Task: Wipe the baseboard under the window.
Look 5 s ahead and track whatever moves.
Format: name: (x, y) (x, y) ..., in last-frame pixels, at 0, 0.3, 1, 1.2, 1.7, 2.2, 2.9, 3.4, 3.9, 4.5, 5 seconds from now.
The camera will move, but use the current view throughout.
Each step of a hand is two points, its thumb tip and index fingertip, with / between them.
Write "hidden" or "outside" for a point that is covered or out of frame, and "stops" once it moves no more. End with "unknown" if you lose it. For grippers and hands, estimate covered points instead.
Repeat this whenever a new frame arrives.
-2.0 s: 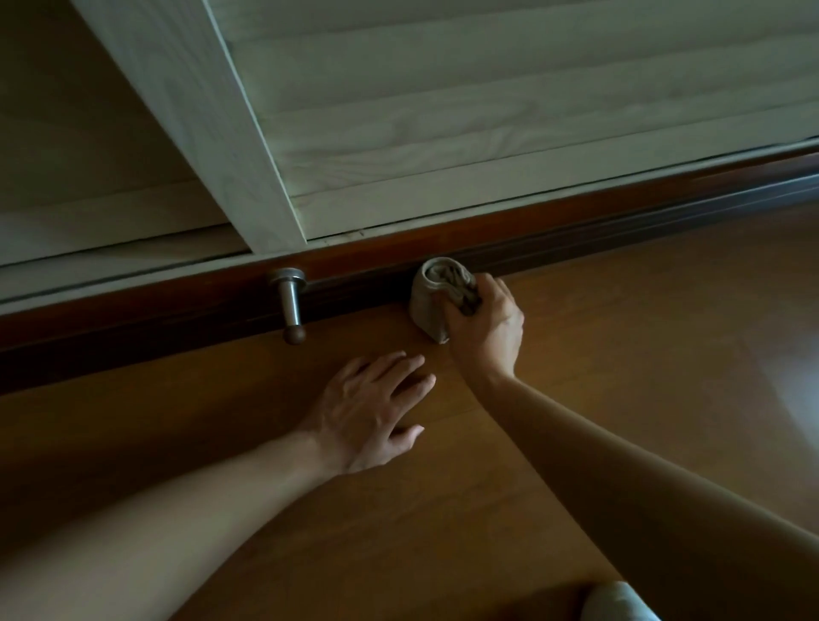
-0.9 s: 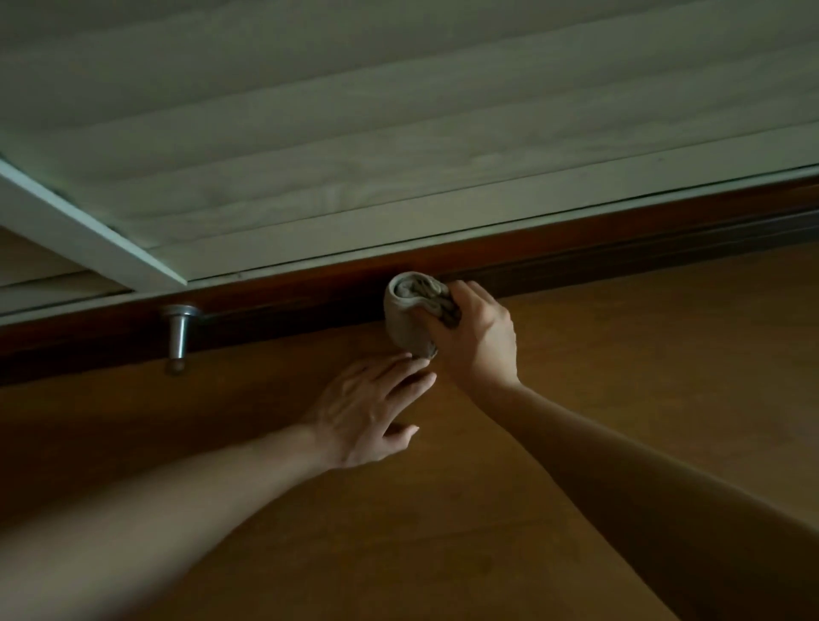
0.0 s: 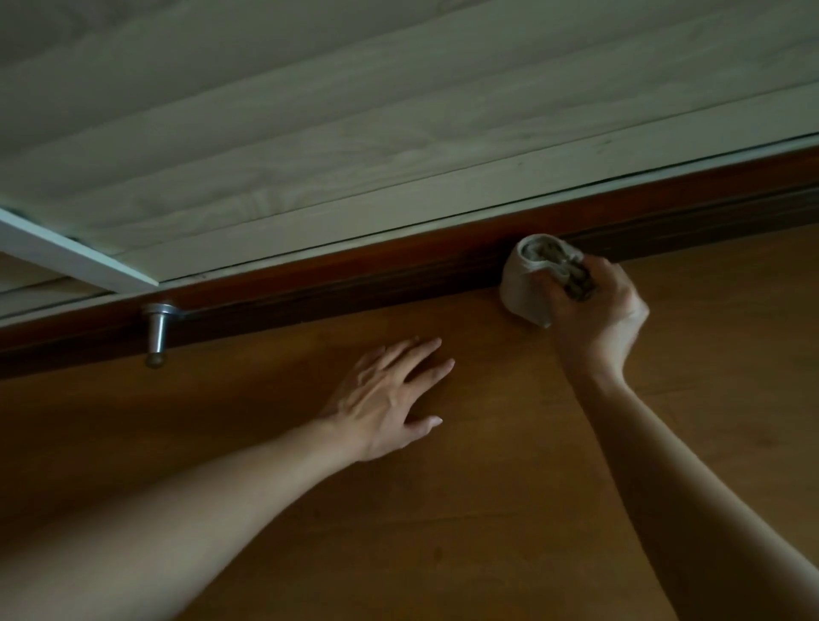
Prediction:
folded gray cloth: (537, 275) (619, 265) (610, 275) (534, 285) (400, 309) (370, 307) (452, 302) (407, 309) (558, 280) (586, 262) (687, 244)
left hand: (441, 417)/(454, 353) (441, 417)/(453, 353) (433, 427)/(448, 363) (419, 442)/(434, 380) (393, 453)/(411, 400) (386, 454)/(407, 403) (386, 455)/(408, 403) (384, 443)/(408, 397) (476, 424)/(502, 380) (518, 414)/(531, 351) (564, 405)/(564, 339)
right hand: (549, 277)/(571, 266) (630, 268)/(656, 257) (622, 283)/(638, 284) (546, 293)/(560, 298) (407, 315)/(421, 315) (375, 308)/(399, 311) (458, 307)/(478, 311) (412, 314)/(435, 313) (568, 284)/(585, 294) (598, 258)/(615, 251) (704, 243)/(727, 235)

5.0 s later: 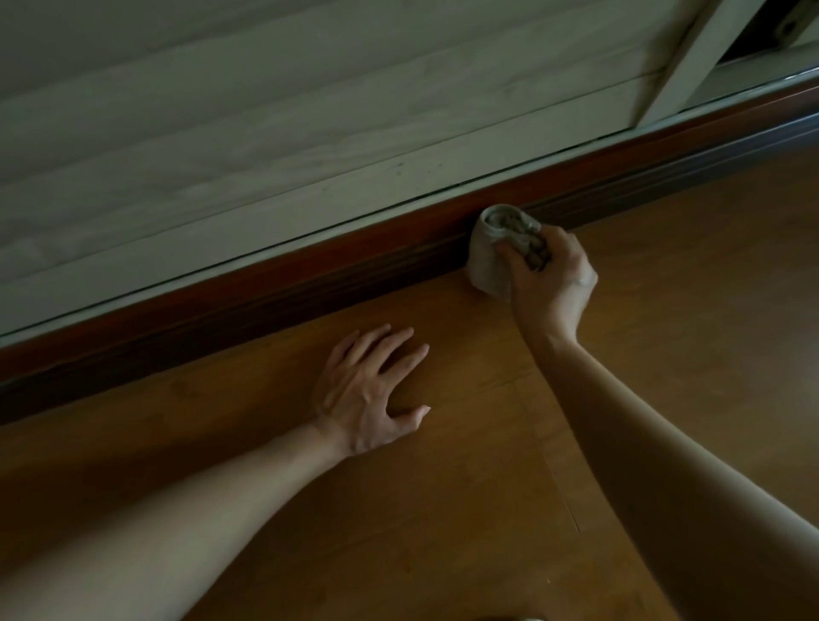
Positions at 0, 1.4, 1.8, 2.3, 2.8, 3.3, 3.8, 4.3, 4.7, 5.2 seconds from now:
folded gray cloth: (500, 246) (482, 262) (420, 282) (438, 278) (468, 274) (441, 271) (536, 235) (616, 209) (612, 210) (680, 191)
left hand: (425, 409)/(421, 346) (430, 418)/(427, 361) (428, 415)/(422, 358) (439, 403)/(428, 353) (434, 400)/(421, 352) (429, 401)/(420, 352) (523, 361)/(510, 315) stops
right hand: (510, 244)/(529, 235) (487, 270)/(503, 270) (421, 293)/(438, 288) (445, 279)/(461, 266) (475, 272)/(483, 263) (446, 271)/(461, 264) (544, 233)/(557, 225) (626, 206)/(636, 206) (620, 206)/(631, 206) (692, 187)/(704, 186)

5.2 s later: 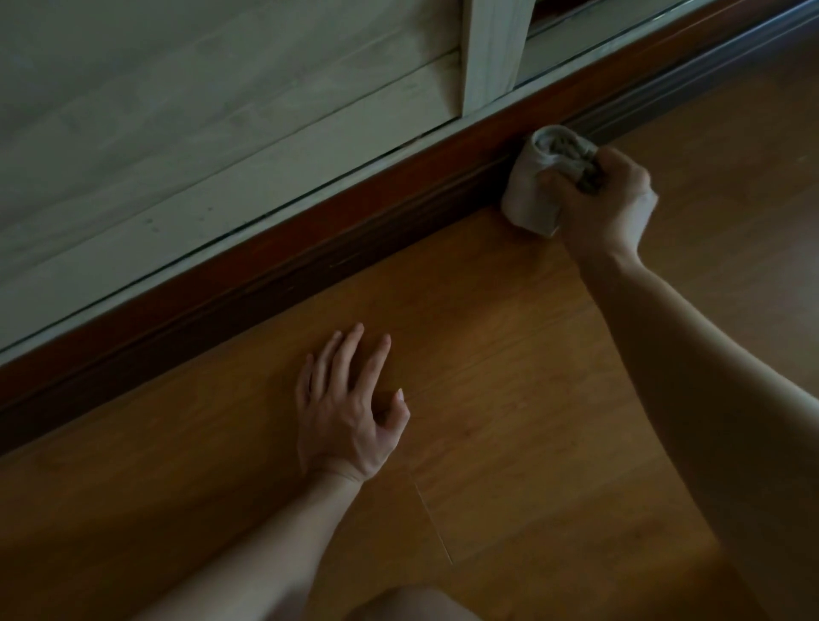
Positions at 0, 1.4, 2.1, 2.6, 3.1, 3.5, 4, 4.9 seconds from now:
folded gray cloth: (545, 175) (418, 246) (457, 217) (525, 193) (447, 233) (473, 211) (516, 177) (744, 71)
left hand: (397, 388)/(380, 339) (397, 390)/(381, 338) (396, 390)/(381, 341) (395, 387)/(380, 343) (394, 388)/(382, 342) (495, 353)/(472, 301) (491, 357)/(469, 304) (563, 295)/(528, 259)
right hand: (555, 171)/(571, 166) (422, 252)/(436, 237) (458, 210)/(479, 197) (525, 182)/(546, 171) (447, 230)/(463, 219) (479, 206)/(492, 189) (521, 167)/(528, 165) (757, 60)/(761, 67)

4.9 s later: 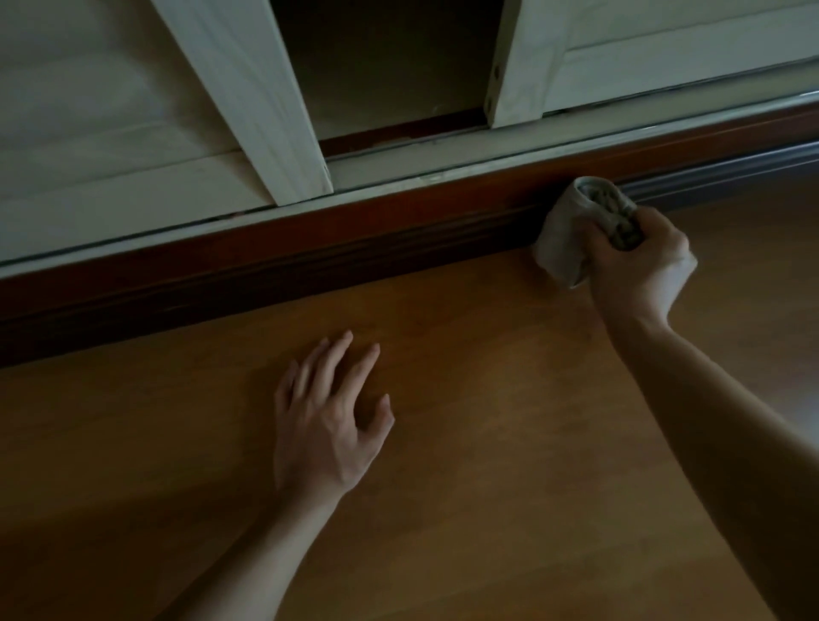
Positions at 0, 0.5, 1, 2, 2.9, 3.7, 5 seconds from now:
folded gray cloth: (581, 227) (521, 245) (355, 276) (424, 274) (548, 242) (470, 250) (450, 270)
left hand: (382, 397)/(368, 350) (385, 396)/(370, 351) (377, 398)/(364, 357) (356, 414)/(343, 370) (355, 414)/(344, 366) (357, 414)/(345, 368) (355, 420)/(347, 375)
right hand: (585, 220)/(601, 226) (526, 239)/(545, 238) (357, 269)/(378, 255) (425, 269)/(447, 262) (556, 242)/(563, 246) (476, 244)/(490, 243) (455, 267)/(477, 272)

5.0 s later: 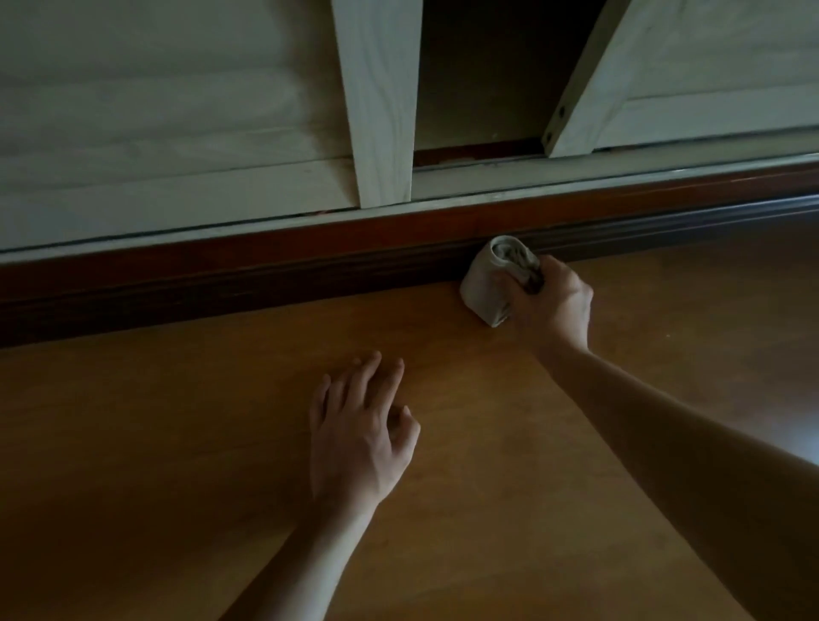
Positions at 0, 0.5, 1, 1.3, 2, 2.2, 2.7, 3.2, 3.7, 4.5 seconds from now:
folded gray cloth: (496, 278) (529, 267) (609, 247) (633, 239) (618, 262) (611, 250) (653, 244) (764, 227) (769, 233) (655, 249)
left hand: (403, 410)/(393, 368) (456, 390)/(438, 351) (603, 376)/(587, 322) (628, 351)/(594, 307) (617, 367)/(589, 331) (615, 359)/(581, 323) (615, 355)/(584, 320) (624, 351)/(584, 318) stops
right hand: (504, 275)/(521, 282) (541, 266)/(552, 264) (616, 244)/(624, 257) (644, 232)/(643, 246) (628, 257)/(628, 255) (622, 245)/(625, 244) (667, 239)/(664, 238) (781, 222)/(782, 230) (784, 231)/(788, 234) (657, 241)/(663, 253)

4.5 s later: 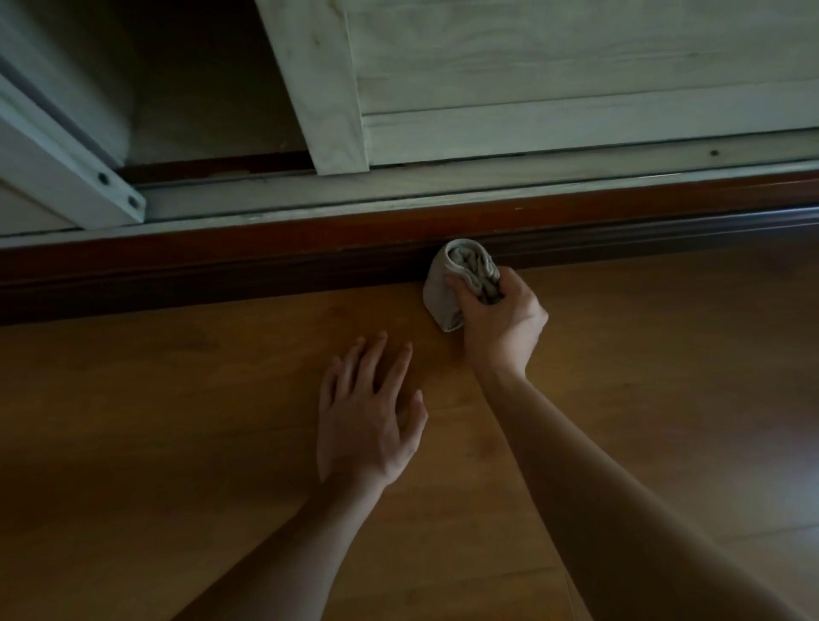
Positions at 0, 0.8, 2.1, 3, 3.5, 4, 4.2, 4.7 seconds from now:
folded gray cloth: (458, 280) (465, 277) (634, 264) (509, 276) (508, 268) (654, 246) (671, 244) (668, 247)
left hand: (416, 390)/(400, 349) (409, 391)/(396, 350) (427, 386)/(408, 345) (420, 385)/(403, 345) (435, 378)/(413, 336) (593, 375)/(586, 330) (640, 356)/(621, 313) (644, 358)/(624, 315)
right hand: (454, 272)/(473, 283) (471, 272)/(481, 263) (642, 256)/(658, 249) (513, 270)/(529, 259) (511, 259)/(525, 253) (663, 234)/(674, 229) (684, 234)/(693, 234) (673, 240)/(686, 238)

